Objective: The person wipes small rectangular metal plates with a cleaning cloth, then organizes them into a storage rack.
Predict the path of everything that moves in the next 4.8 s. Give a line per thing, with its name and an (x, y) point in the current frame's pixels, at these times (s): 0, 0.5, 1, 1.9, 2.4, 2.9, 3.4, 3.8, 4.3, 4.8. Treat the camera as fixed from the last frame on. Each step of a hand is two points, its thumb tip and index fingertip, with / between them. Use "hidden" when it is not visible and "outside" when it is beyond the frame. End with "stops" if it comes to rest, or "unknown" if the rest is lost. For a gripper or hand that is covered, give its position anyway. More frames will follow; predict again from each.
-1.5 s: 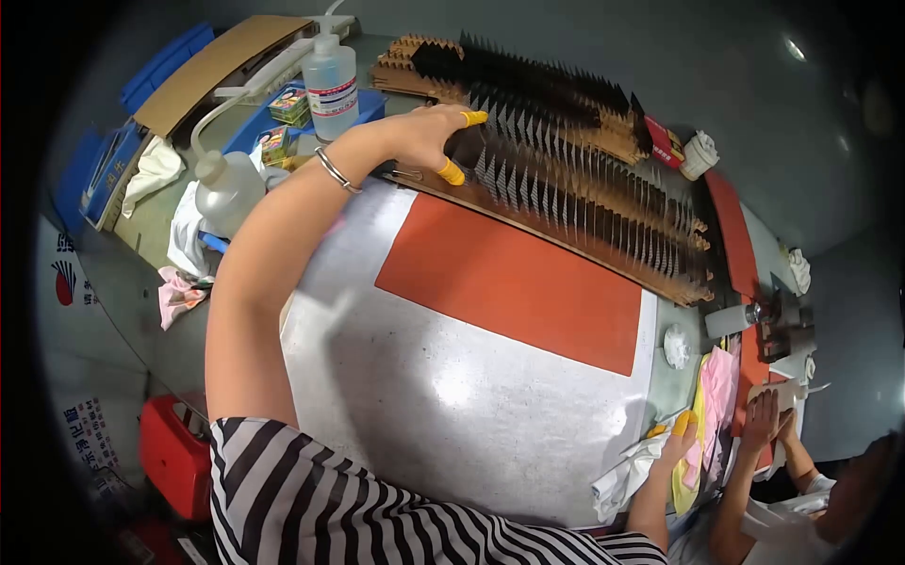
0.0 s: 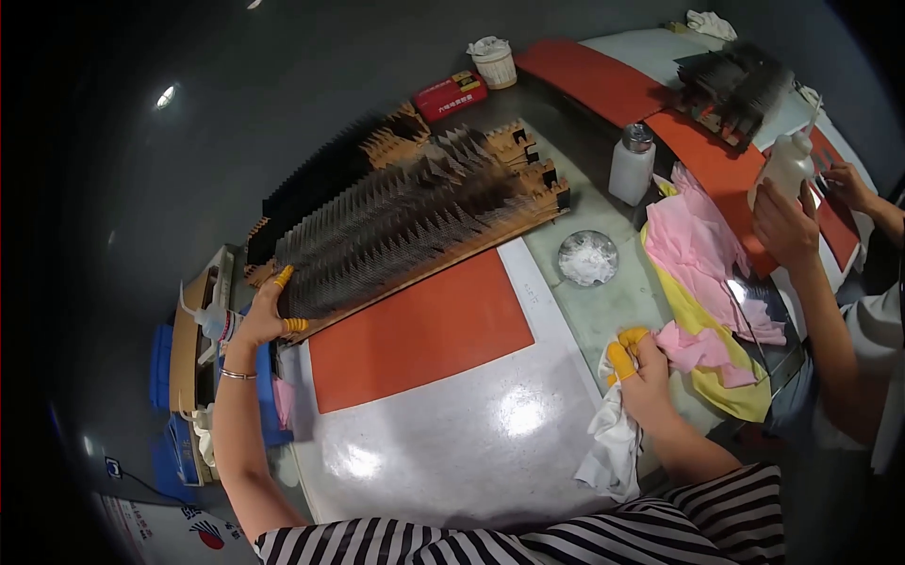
white cleaning cloth: (611, 441) (616, 438) (647, 421) (668, 414) (649, 417) (643, 424) (652, 423) stops
small dark rectangular metal plate: (290, 299) (285, 305) (291, 304) (301, 292) (290, 301) (280, 309) (300, 300) (305, 293) (307, 288) (275, 288)
left hand: (303, 326)/(292, 272) (303, 327)/(282, 276) (315, 324)/(278, 277) (322, 317)/(295, 259) (286, 339)/(248, 286) (291, 338)/(265, 284) (292, 324)/(291, 288) (294, 319)/(297, 282) (301, 318)/(299, 278) (290, 316)/(275, 268)
right hand: (612, 348)/(616, 349) (623, 345)/(622, 339) (656, 322)/(653, 318) (674, 310)/(670, 311) (654, 315)/(651, 314) (653, 317)/(649, 317) (658, 314)/(654, 315) stops

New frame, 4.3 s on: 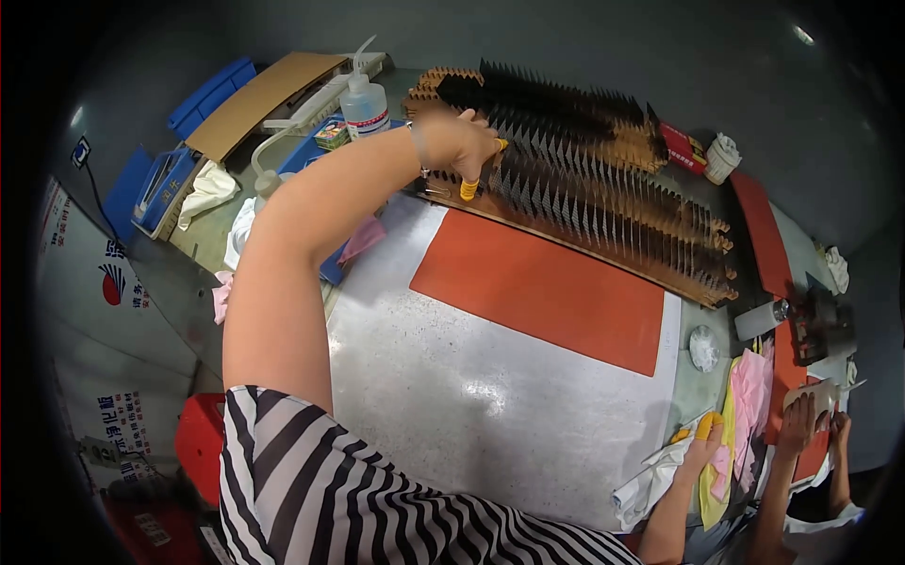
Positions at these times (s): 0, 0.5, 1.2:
small dark rectangular metal plate: (488, 168) (472, 140) (471, 154)
left hand: (461, 185)/(482, 152) (466, 176)/(484, 125) (469, 184)/(495, 132)

